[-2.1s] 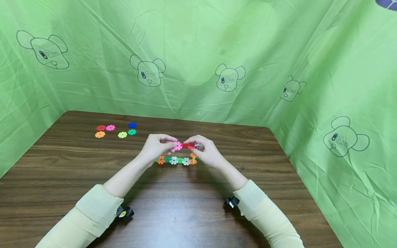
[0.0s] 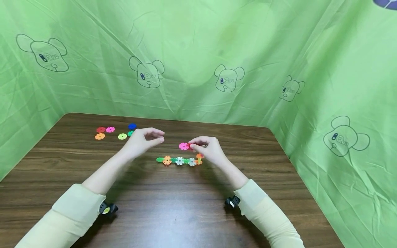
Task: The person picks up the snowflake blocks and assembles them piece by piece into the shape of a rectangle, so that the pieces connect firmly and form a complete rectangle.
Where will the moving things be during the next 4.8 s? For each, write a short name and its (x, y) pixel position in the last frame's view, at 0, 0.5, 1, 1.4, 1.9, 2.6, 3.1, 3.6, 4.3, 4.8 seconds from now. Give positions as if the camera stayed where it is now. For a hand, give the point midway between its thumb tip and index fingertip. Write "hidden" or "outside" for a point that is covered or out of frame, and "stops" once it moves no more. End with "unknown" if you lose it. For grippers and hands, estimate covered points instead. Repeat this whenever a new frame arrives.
yellow-green snowflake block: (122, 136) (122, 136) (122, 136) (122, 136) (123, 141) (123, 140) (127, 135) (142, 133) (161, 140) (172, 144)
left hand: (162, 137) (137, 132) (123, 136) (119, 137) (119, 139) (120, 140) (125, 134) (140, 132) (158, 139) (169, 143)

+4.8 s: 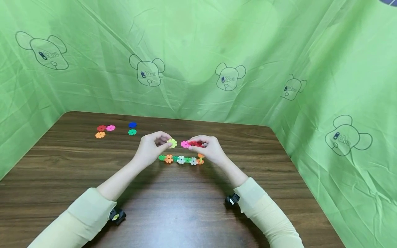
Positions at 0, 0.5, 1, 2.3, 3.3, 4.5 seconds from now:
left hand: (170, 142) (175, 144) (176, 144) (176, 144) (177, 144) (149, 132)

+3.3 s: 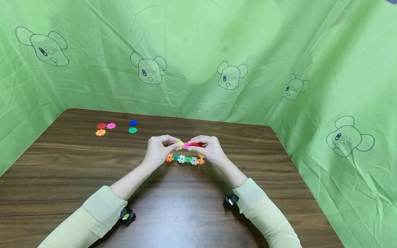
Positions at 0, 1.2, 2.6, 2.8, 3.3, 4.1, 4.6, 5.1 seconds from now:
yellow-green snowflake block: (180, 145) (178, 142) (179, 139) stops
teal green snowflake block: (133, 130) (133, 130) (131, 136) (131, 136) (128, 134) (141, 128) (154, 130) (166, 133)
left hand: (178, 143) (150, 130) (130, 134) (130, 135) (128, 133) (139, 129) (153, 130) (165, 131)

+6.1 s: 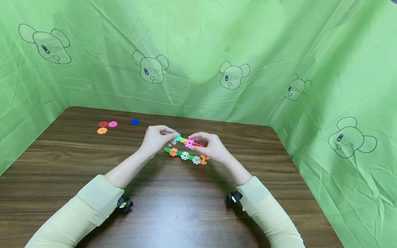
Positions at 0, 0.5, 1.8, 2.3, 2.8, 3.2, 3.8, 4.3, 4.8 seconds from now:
multicolored snowflake block assembly: (196, 160) (196, 161) (200, 160) (200, 161) (202, 160) stops
pink snowflake block: (189, 143) (189, 145) (193, 148) (193, 147) (198, 143) hidden hidden hidden hidden
yellow-green snowflake block: (183, 140) (183, 140) (187, 142) (187, 143) (192, 140) (194, 137) (194, 135) stops
teal green snowflake block: (177, 137) (177, 138) (182, 142) (181, 141) (185, 139) (187, 136) (188, 133) stops
orange snowflake block: (102, 130) (102, 130) (102, 130) (102, 130) (102, 130) (102, 130) (102, 130) (104, 135) (107, 137)
left hand: (175, 134) (176, 134) (179, 138) (175, 137) (139, 127) (113, 126) (101, 131) (101, 134) (106, 136)
right hand: (189, 143) (187, 145) (188, 144) (187, 145) (193, 141) (194, 137) (194, 133) stops

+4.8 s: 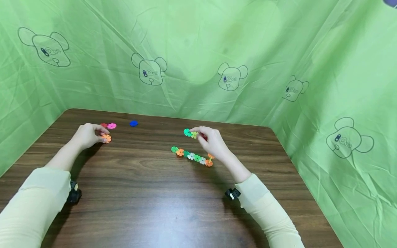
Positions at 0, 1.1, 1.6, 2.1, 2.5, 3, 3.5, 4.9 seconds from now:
orange snowflake block: (106, 138) (137, 128) (156, 126) (168, 129) (175, 131) (179, 132) stops
left hand: (105, 137) (135, 128) (154, 126) (167, 128) (173, 129) (177, 130) stops

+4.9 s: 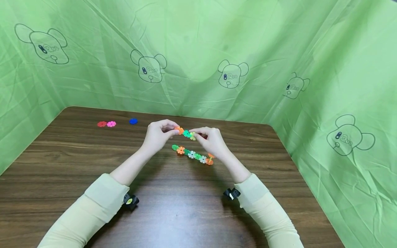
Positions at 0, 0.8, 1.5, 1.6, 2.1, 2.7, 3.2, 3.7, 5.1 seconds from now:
multicolored snowflake block assembly: (203, 159) (203, 160) (203, 160) (203, 160) (204, 161) (206, 161) (206, 163) (200, 170) (191, 177)
yellow-green snowflake block: (193, 136) (194, 135) (193, 136) (193, 137) (192, 138) (195, 136) (199, 133) (202, 137) (202, 146)
teal green snowflake block: (187, 134) (187, 135) (185, 136) (185, 136) (185, 138) (189, 136) (192, 132) (197, 133) hidden
orange snowflake block: (179, 130) (180, 130) (178, 132) (178, 133) (179, 135) (182, 133) (187, 129) (191, 130) (196, 134)
blue snowflake block: (133, 121) (133, 121) (133, 121) (133, 121) (133, 121) (133, 121) (133, 121) (133, 121) (136, 130)
left hand: (178, 129) (179, 130) (177, 131) (177, 132) (178, 133) (163, 126) (144, 122) (134, 126) (133, 130)
right hand: (190, 133) (186, 136) (184, 138) (183, 138) (183, 139) (187, 138) (192, 134) (197, 135) (197, 136)

